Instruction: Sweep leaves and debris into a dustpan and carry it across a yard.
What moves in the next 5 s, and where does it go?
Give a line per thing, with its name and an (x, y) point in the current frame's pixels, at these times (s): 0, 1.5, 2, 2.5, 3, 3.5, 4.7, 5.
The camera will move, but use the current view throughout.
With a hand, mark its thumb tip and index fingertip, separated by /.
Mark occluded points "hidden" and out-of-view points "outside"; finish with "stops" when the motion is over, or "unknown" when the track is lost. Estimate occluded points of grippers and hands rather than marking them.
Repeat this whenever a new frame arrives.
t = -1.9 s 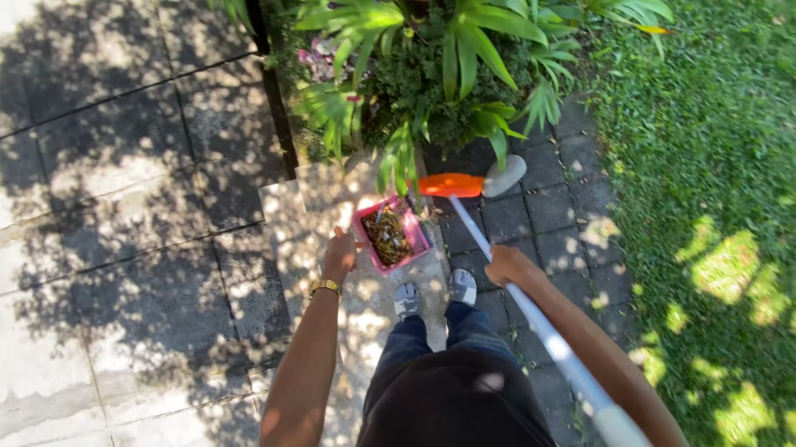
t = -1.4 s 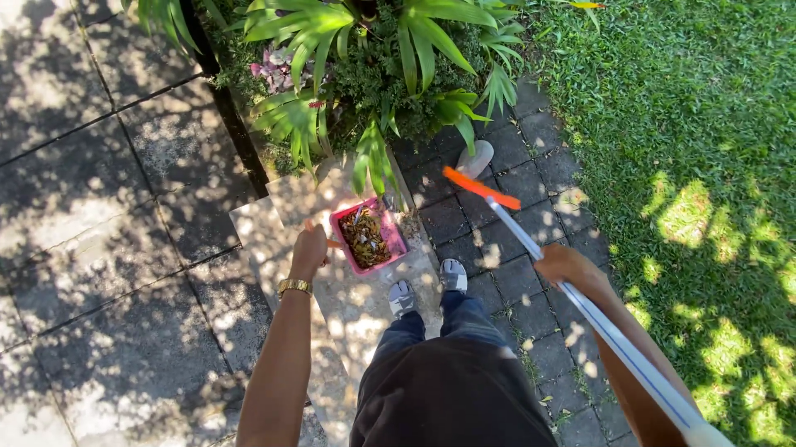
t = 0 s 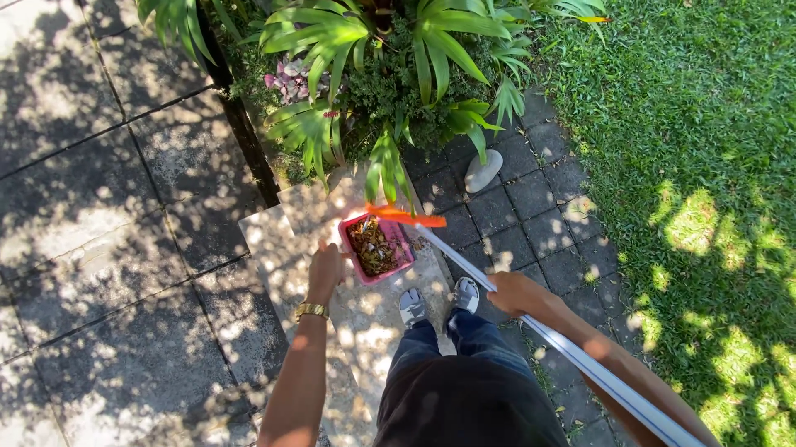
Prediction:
broom with orange head and pale blue handle: (483, 279) (482, 295) (514, 281) (475, 292) (569, 332) (545, 315) (415, 348) (381, 393)
pink dustpan with long orange handle: (376, 246) (366, 241) (365, 239) (369, 240) (373, 263) (335, 331) (286, 349) (291, 349)
left hand: (334, 243)/(339, 254) (353, 238)/(348, 243) (352, 235)/(349, 242) (360, 232)/(355, 237) (312, 273)/(310, 280) (245, 366)/(252, 366) (263, 348)/(266, 350) (277, 352)/(277, 354)
right hand: (489, 297)/(493, 288) (491, 307)/(496, 312) (520, 308)/(528, 309) (482, 298)/(477, 297) (577, 348)/(583, 358) (548, 339)/(549, 334) (410, 390)/(415, 381) (398, 421)/(400, 411)

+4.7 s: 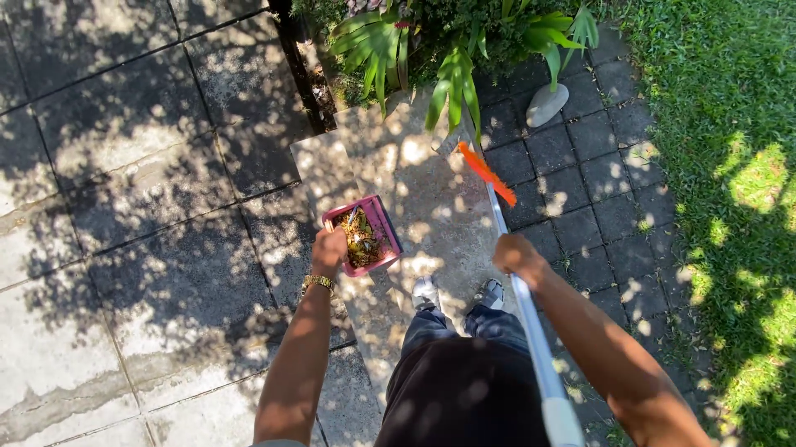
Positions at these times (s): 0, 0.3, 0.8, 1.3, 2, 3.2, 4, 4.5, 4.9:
broom with orange head and pale blue handle: (502, 231) (465, 270) (575, 349) outside outside outside (653, 426) (687, 436) (694, 386)
pink dustpan with long orange handle: (362, 236) (367, 237) (450, 233) (632, 298) (708, 369) (689, 328) (699, 298) (699, 292) (684, 284)
left hand: (341, 232)/(342, 236) (354, 237)/(352, 241) (451, 244)/(451, 250) (604, 276)/(600, 279) (699, 357)/(676, 353) (702, 295)/(678, 295) (722, 264)/(694, 269) (730, 234)/(699, 240) (699, 234)/(679, 234)
right hand: (495, 269)/(497, 265) (483, 293)/(483, 288) (574, 366)/(578, 371) outside outside outside (652, 441)/(648, 426) (665, 438)/(662, 440) (691, 401)/(679, 400)

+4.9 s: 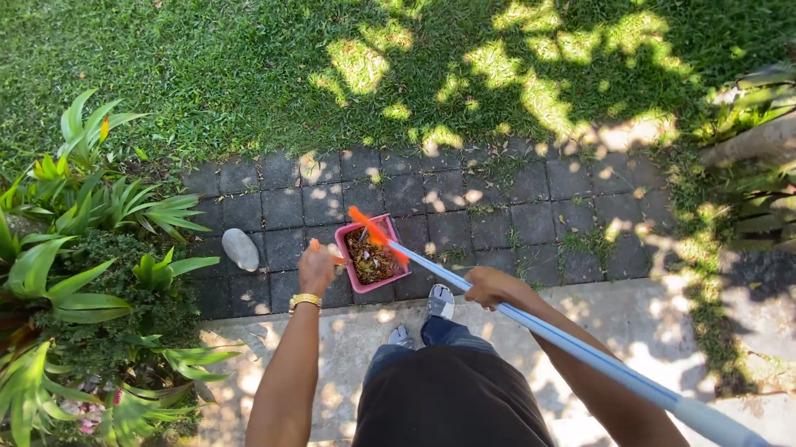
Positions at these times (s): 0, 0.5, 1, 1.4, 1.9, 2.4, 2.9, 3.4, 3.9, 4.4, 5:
broom with orange head and pale blue handle: (460, 283) (522, 227) (429, 257) (488, 296) (476, 292) (484, 299) (492, 313) (655, 434) (649, 422) (676, 309) (669, 277)
pink dustpan with long orange handle: (372, 253) (361, 233) (332, 203) (344, 200) (375, 204) (386, 211) (412, 226) (539, 260) (605, 245) (611, 212) (614, 182)
left hand: (320, 244)/(323, 251) (292, 222)/(297, 231) (287, 190)/(293, 202) (331, 176)/(333, 179) (372, 193)/(373, 192) (375, 196)/(378, 197) (396, 196)/(390, 205) (500, 203)/(488, 214) (588, 199)/(571, 209) (591, 155)/(575, 169) (590, 155)/(581, 164)
right hand: (468, 298)/(472, 298) (522, 250)/(530, 248) (430, 268)/(437, 273) (489, 311)/(494, 318) (486, 295)/(481, 300) (477, 312)/(480, 322) (494, 324)/(487, 323) (650, 443)/outside (630, 422)/(622, 429) (675, 315)/(661, 323) (673, 292)/(674, 299)

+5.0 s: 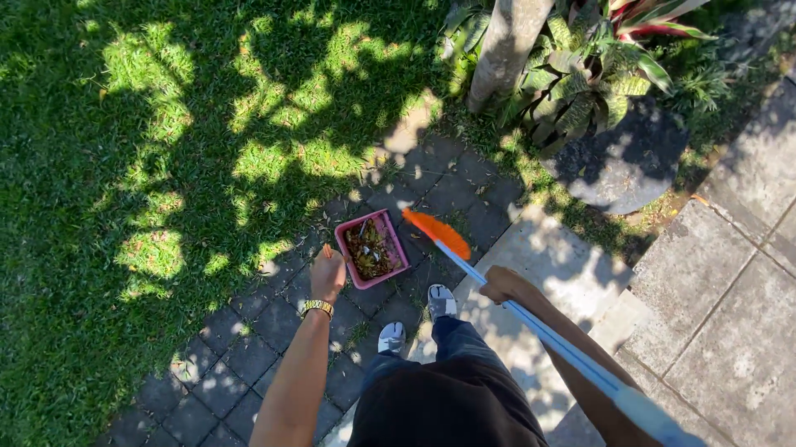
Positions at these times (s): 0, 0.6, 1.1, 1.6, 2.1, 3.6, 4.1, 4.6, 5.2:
broom with orange head and pale blue handle: (478, 277) (540, 209) (526, 187) (512, 210) (503, 227) (466, 236) (458, 215) (460, 253) (456, 266)
pink dustpan with long orange handle: (372, 248) (388, 233) (387, 227) (383, 228) (381, 229) (355, 259) (345, 267) (337, 274) (283, 321)
left hand: (332, 251)/(337, 255) (349, 245)/(354, 249) (348, 247)/(353, 256) (362, 242)/(366, 245) (343, 242)/(357, 246) (328, 273)/(331, 281) (306, 283)/(318, 287) (315, 281)/(311, 291) (191, 311)/(171, 324)
right hand: (486, 290)/(495, 291) (537, 235)/(548, 230) (537, 206)/(541, 199) (523, 222)/(521, 213) (515, 238)/(519, 237) (477, 242)/(483, 242) (473, 230)/(476, 224) (467, 265)/(473, 264) (463, 274)/(474, 276)

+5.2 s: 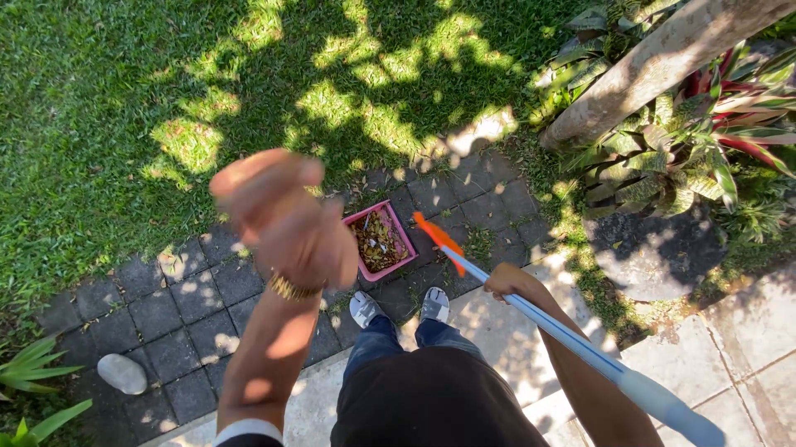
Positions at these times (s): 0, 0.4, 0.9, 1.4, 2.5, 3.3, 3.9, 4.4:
broom with orange head and pale blue handle: (483, 276) (498, 277) (469, 246) (530, 276) (481, 260) (435, 260) (398, 246) (385, 247)
pink dustpan with long orange handle: (379, 241) (379, 241) (379, 241) (379, 241) (372, 242) (292, 267) (259, 279) (249, 277)
left hand: (333, 194)/(322, 196) (321, 213)/(310, 216) (255, 197)/(248, 199) (264, 194)/(254, 201) (349, 245)/(347, 242) (227, 271)/(232, 283) (200, 285)/(210, 292) (184, 264)/(202, 280)
right hand: (487, 286)/(495, 292) (500, 290)/(496, 290) (481, 269)/(481, 263) (538, 294)/(543, 295) (486, 270)/(487, 272) (445, 278)/(451, 280) (400, 261)/(409, 261) (391, 253)/(394, 258)

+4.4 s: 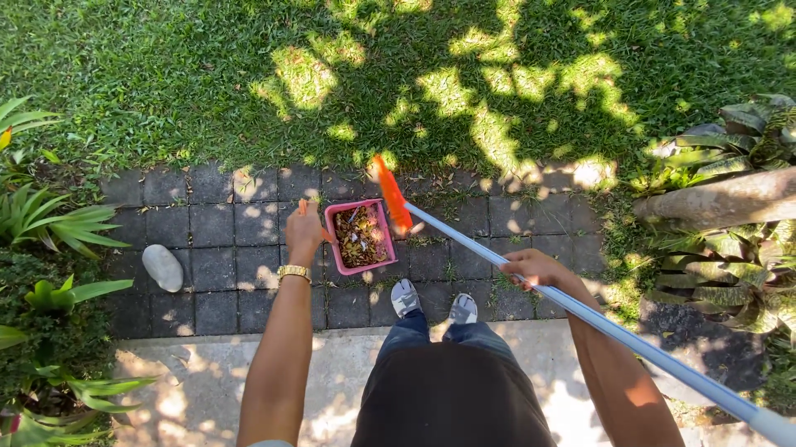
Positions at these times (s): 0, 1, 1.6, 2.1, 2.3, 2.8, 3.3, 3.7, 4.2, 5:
broom with orange head and pale blue handle: (496, 260) (500, 223) (490, 204) (528, 227) (505, 218) (464, 244) (452, 241) (457, 246) (428, 232) (433, 232)
pink dustpan with long orange handle: (359, 236) (376, 176) (376, 172) (358, 178) (342, 183) (329, 185) (311, 186) (310, 189) (295, 192) (291, 193)
left hand: (312, 200)/(316, 221) (344, 152)/(340, 160) (351, 141)/(345, 153) (313, 159)/(309, 160) (308, 150)/(308, 168) (294, 154)/(290, 172) (284, 157)/(284, 167) (270, 159)/(273, 173) (263, 170)/(262, 176) (265, 170)/(266, 180)
right hand: (501, 268)/(499, 272) (504, 237)/(501, 233) (499, 228)/(493, 224) (527, 241)/(536, 246) (504, 241)/(511, 240) (465, 260)/(467, 255) (454, 258)/(464, 259) (458, 259)/(462, 258) (436, 245)/(443, 252) (438, 253)/(446, 252)

